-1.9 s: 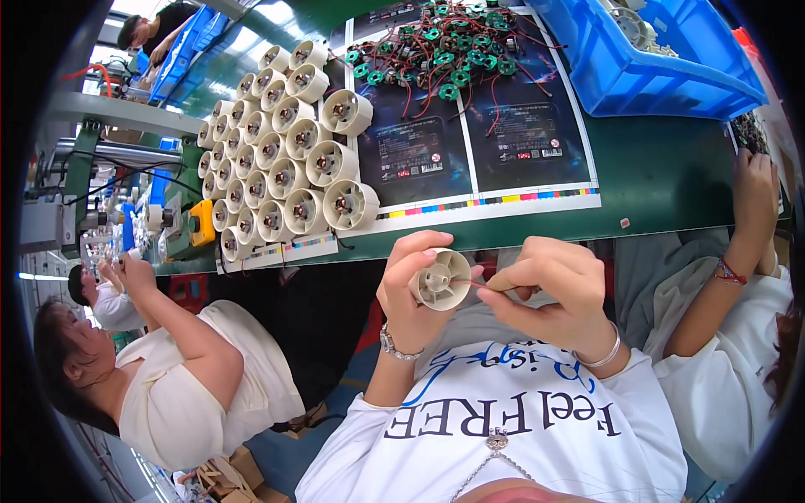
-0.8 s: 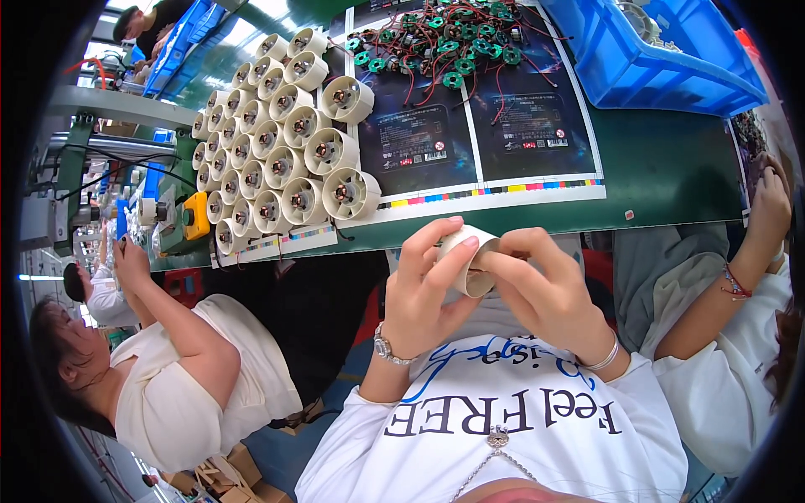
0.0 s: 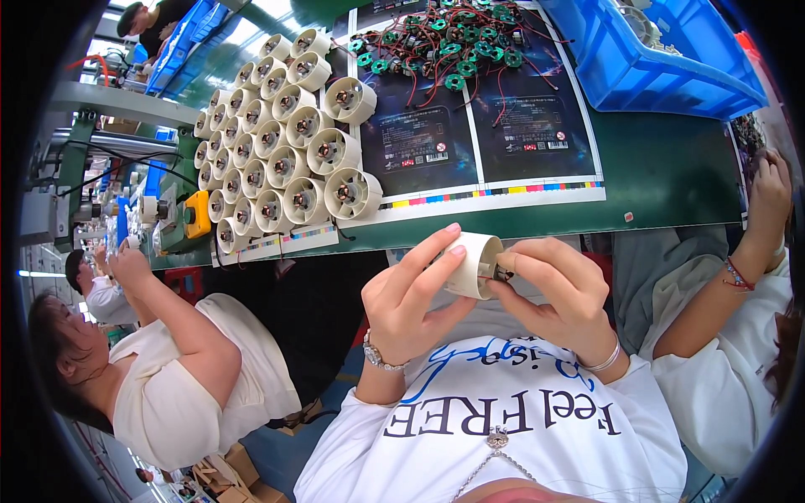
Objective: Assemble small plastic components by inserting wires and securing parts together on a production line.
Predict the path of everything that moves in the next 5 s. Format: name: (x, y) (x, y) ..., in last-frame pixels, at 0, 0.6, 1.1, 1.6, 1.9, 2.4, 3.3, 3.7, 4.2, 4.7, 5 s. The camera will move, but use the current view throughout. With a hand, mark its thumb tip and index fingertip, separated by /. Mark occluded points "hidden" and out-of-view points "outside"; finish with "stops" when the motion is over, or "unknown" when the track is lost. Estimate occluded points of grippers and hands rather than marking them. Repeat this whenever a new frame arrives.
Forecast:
cream plastic fan housing: (474, 265) (507, 318) (541, 297) (538, 196) (478, 188) (357, 119) stops
small motor with red and black wires: (502, 272) hidden hidden hidden (479, 187) (355, 117) stops
left hand: (475, 280)/(468, 252) (521, 332)/(510, 279) (565, 298)/(571, 251) (525, 245)/(536, 207) (478, 208)/(464, 197) (366, 141)/(343, 128) (517, 171)/(497, 117) (514, 175)/(496, 123) stops
right hand: (495, 284)/(495, 264) (511, 329)/(508, 295) (547, 298)/(533, 253) (550, 224)/(547, 208) (543, 223)/(539, 206) (610, 185)/(612, 162) (603, 27)/outside (612, 42)/outside (606, 45)/outside (610, 42)/(588, 6) (613, 39)/(588, 1)

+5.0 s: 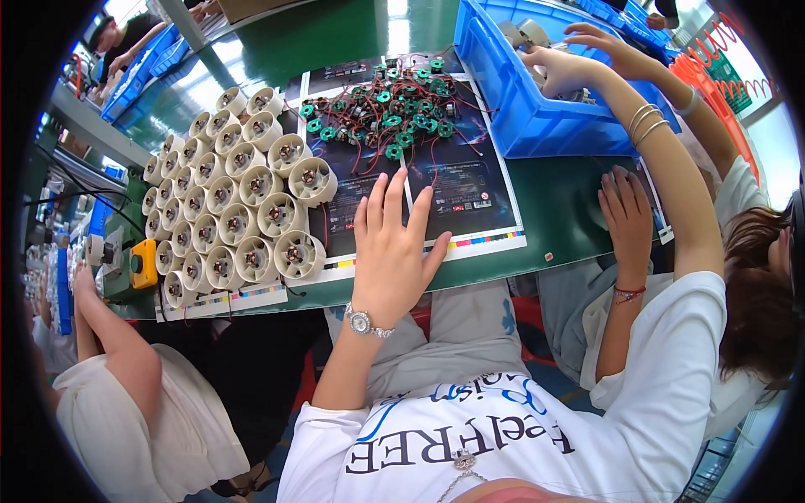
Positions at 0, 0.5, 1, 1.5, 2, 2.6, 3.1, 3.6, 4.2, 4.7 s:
right hand: (532, 103)/(513, 69) (534, 101)/(517, 65) (524, 104)/(506, 54) (522, 102)/(500, 55) (518, 96)/(491, 45) (521, 89)/(492, 47) (511, 96)/(489, 64) (513, 100)/(493, 68) (513, 99)/(497, 62) (522, 98)/(513, 65)

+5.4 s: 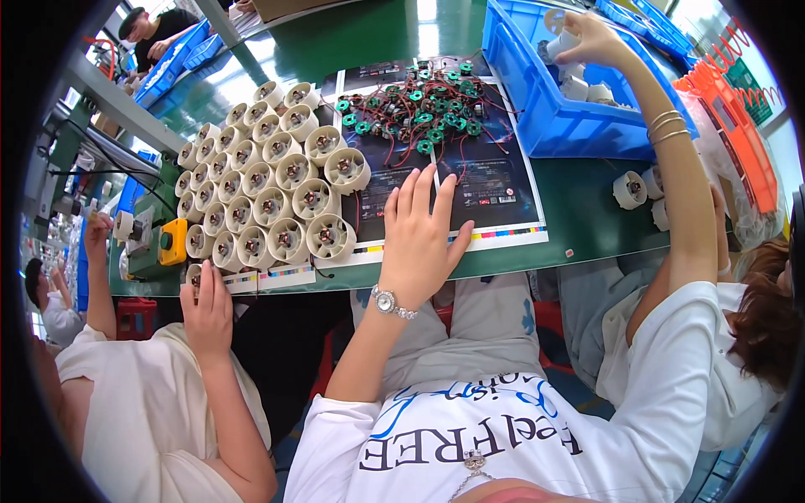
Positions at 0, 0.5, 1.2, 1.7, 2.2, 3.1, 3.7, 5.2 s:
bunch of cream plastic housings: (562, 40) (468, 142) (487, 155) stops
cream fan housing with motor: (630, 190) (630, 190) (630, 190) (630, 190) (630, 190) (511, 257) (361, 215) (355, 216)
left hand: (465, 224)/(450, 180) (451, 219)/(430, 188) (451, 216)/(430, 179) (456, 219)/(445, 176) (617, 248)/(639, 226) (513, 275)/(533, 251) (369, 241)/(375, 218) (467, 218)/(465, 166)
right hand: (552, 55)/(556, 31) (502, 185)/(454, 126) (531, 178)/(479, 128) (543, 46)/(542, 11) (550, 76)/(557, 43) (552, 105)/(547, 66) (555, 112)/(540, 61) (533, 108)/(520, 80)

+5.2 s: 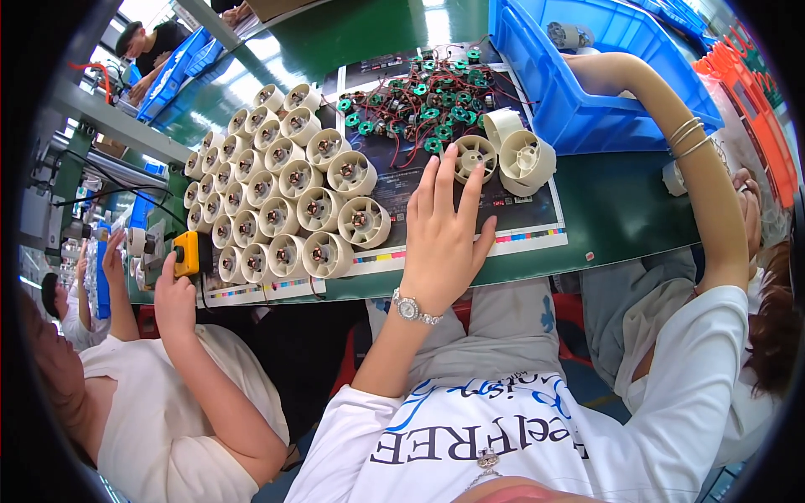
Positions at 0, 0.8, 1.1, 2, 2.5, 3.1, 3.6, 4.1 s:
cream plastic fan housing: hidden hidden hidden (506, 140) (473, 247) (462, 249) (484, 250) (482, 245)
cream plastic fan housing: hidden hidden hidden (547, 188) (510, 263) (505, 253) (527, 255) (543, 268)
cream plastic fan housing: hidden hidden hidden (621, 176) (561, 243) (565, 242) (587, 265) (572, 230)
cream plastic fan housing: hidden hidden hidden (570, 125) (519, 219) (533, 217) (567, 225) (532, 224)
left hand: (485, 219)/(482, 165) (486, 221)/(482, 170) (486, 220)/(481, 170) (492, 227)/(459, 159) (496, 266)/(489, 211) (480, 261)/(479, 212) (491, 264)/(481, 227) (486, 254)/(476, 227)
right hand: (553, 98)/(538, 67) (563, 105)/(555, 92) (578, 103)/(559, 79) (585, 238)/(580, 100) (535, 296)/(529, 200) (519, 272)/(542, 200) (531, 259)/(589, 215) (516, 251)/(557, 228)

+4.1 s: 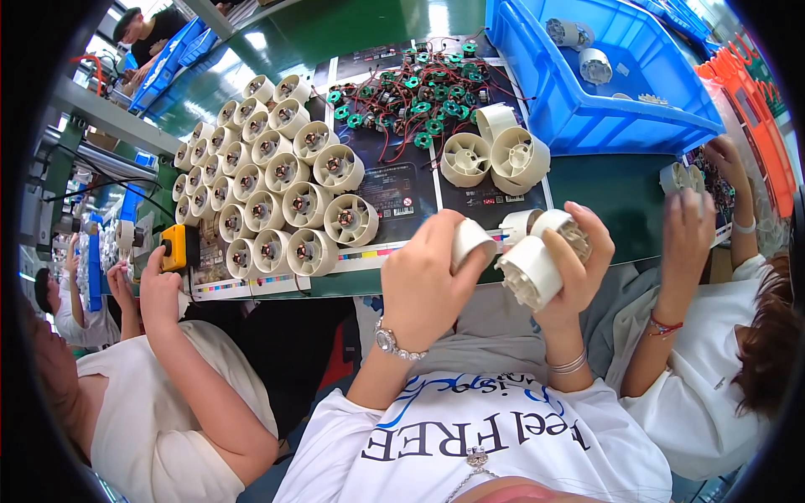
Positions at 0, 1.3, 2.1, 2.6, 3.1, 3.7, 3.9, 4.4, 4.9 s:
cream plastic fan housing: (469, 245) (441, 193) stops
cream plastic fan housing: (531, 272) (510, 229) stops
cream plastic fan housing: (561, 235) (427, 269) (448, 251) (447, 250) (447, 250) (453, 297) (455, 309) (457, 331) (466, 250)
cream plastic fan housing: (519, 228) (592, 227) (574, 223) stops
cream fan housing with motor: (675, 180) (675, 180) (645, 181) (536, 290) (372, 313) (313, 306) (283, 314) (221, 276) (214, 257)
left hand: (473, 255)/(463, 227) (436, 283)/(441, 260) (458, 283)/(467, 274) (503, 319)/(508, 300) (406, 320)/(383, 300) (342, 301)/(304, 299) (312, 301)/(271, 310) (231, 282)/(203, 276) (342, 258)/(299, 235)
right hand: (503, 253)/(546, 232) (587, 235)/(590, 190) (629, 203)/(636, 182) (531, 303)/(559, 295) (404, 331)/(398, 331) (432, 339)/(420, 337) (439, 333)/(429, 318) (444, 343)/(439, 317) (452, 268)/(448, 243)

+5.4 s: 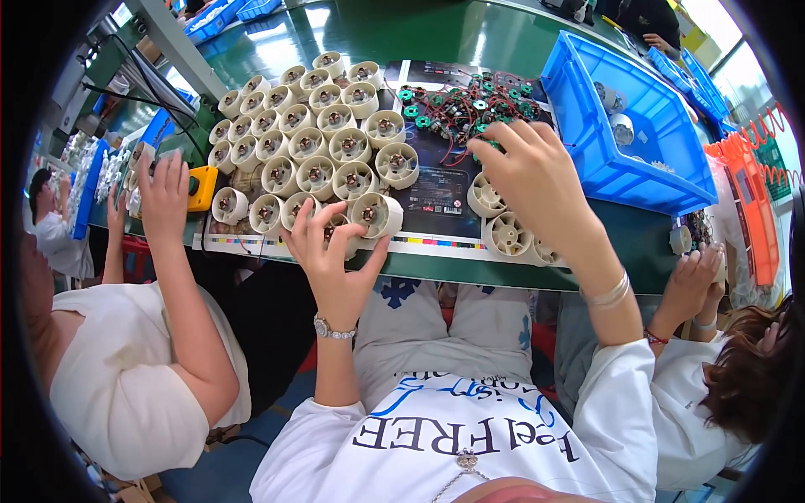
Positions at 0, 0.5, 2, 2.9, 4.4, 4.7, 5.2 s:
cream plastic fan housing: (508, 235) (508, 235) (481, 277) (486, 289) (516, 329) (527, 287) (473, 289)
cream fan housing with motor: (338, 235) (310, 242) (314, 237) (314, 237) (314, 237) (314, 237) hidden
small motor with red and black wires: hidden (497, 126) (530, 298) hidden hidden hidden (474, 294)
left hand: (383, 238)/(365, 237) (352, 244)/(326, 234) (485, 301)/(482, 253) (482, 311)/(503, 275) (530, 335)/(539, 296) (524, 322)/(532, 274) (476, 301)/(481, 280)
right hand: (497, 166)/(485, 148) (498, 130)/(495, 130) (516, 297)/(524, 291) (489, 310)/(492, 295) (499, 331)/(498, 307) (525, 311)/(531, 290) (531, 299)/(535, 291)

